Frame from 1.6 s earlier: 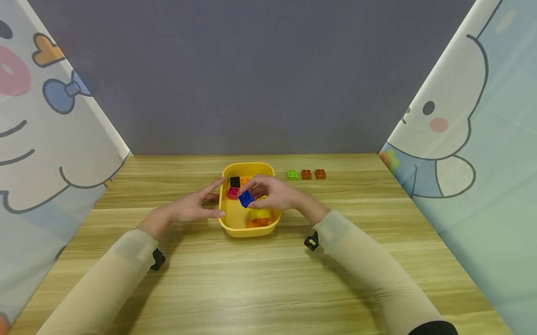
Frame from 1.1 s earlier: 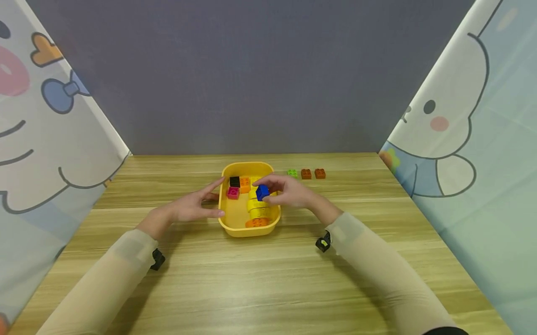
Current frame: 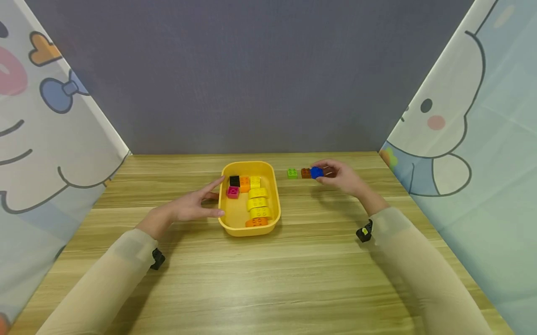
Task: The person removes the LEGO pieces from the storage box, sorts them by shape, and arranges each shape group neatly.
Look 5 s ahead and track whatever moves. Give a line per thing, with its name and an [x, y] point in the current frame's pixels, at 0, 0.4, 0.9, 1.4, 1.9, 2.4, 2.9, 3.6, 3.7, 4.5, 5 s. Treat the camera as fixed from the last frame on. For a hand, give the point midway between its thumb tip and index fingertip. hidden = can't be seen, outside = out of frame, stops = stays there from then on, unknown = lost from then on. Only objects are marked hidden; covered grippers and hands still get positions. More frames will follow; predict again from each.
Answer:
blue square brick: [316, 172] [333, 169] stops
right hand: [316, 173] [334, 168] [338, 171] [334, 172] [334, 171] [334, 171] [341, 171] [327, 171] [319, 174] [249, 184] [234, 186]

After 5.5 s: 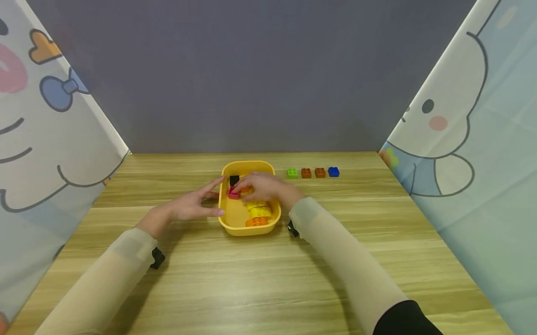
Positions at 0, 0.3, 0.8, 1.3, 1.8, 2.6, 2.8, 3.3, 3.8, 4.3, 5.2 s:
pink square brick: [234, 194] [237, 196] [241, 195] [241, 190] [244, 184] [279, 183] [291, 184] [322, 182] [347, 175] stops
right hand: [234, 199] [236, 204] [235, 198] [238, 194] [240, 187] [277, 185] [290, 186] [323, 183] [350, 176] [353, 174] [352, 170]

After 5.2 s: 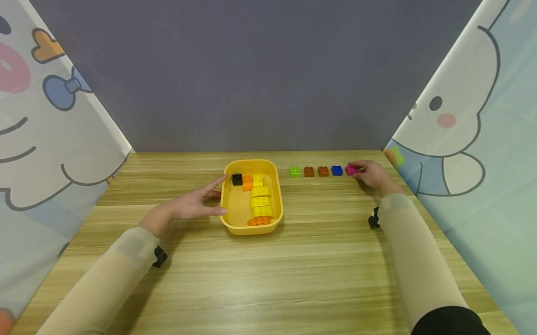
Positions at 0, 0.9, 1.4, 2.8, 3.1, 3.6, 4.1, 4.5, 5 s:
right hand: [355, 169] [356, 169] [357, 167] [251, 210] [249, 225] [243, 221] [237, 187] [232, 180] [232, 185]

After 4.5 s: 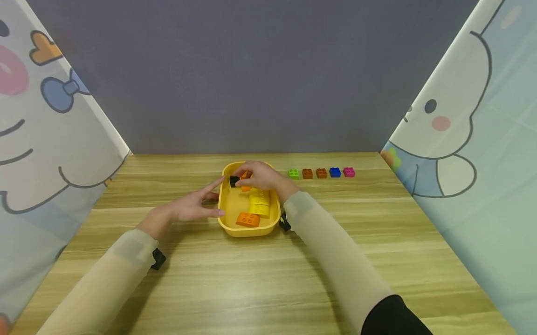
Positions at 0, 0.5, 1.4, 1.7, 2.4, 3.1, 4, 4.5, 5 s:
black square brick: [234, 181] [233, 184] [236, 190] [236, 184] [245, 174] [284, 181] [329, 185] [351, 178] [364, 171]
right hand: [232, 182] [231, 187] [233, 192] [232, 186] [241, 175] [282, 182] [330, 187] [352, 178] [368, 170]

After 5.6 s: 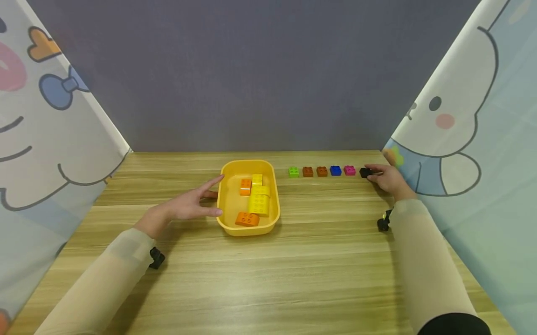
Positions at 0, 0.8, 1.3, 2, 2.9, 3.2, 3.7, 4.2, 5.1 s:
right hand: [373, 171] [373, 167] [374, 168] [376, 167] [299, 178] [271, 184] [242, 199] [238, 214] [242, 225]

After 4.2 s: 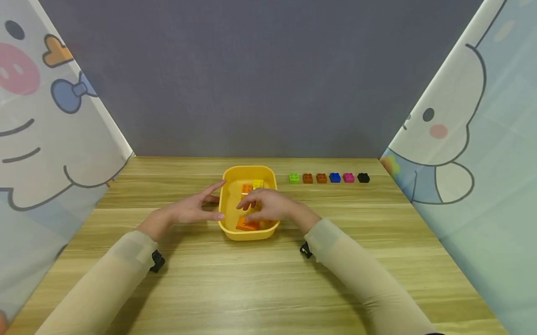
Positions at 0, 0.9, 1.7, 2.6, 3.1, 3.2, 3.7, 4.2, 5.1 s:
orange rectangular brick: [248, 224] [247, 224] [241, 217] [280, 196] [302, 194] [304, 194] [301, 196] [295, 194] [295, 192]
right hand: [239, 218] [242, 229] [238, 219] [278, 199] [302, 196] [304, 196] [302, 197] [296, 195] [291, 194]

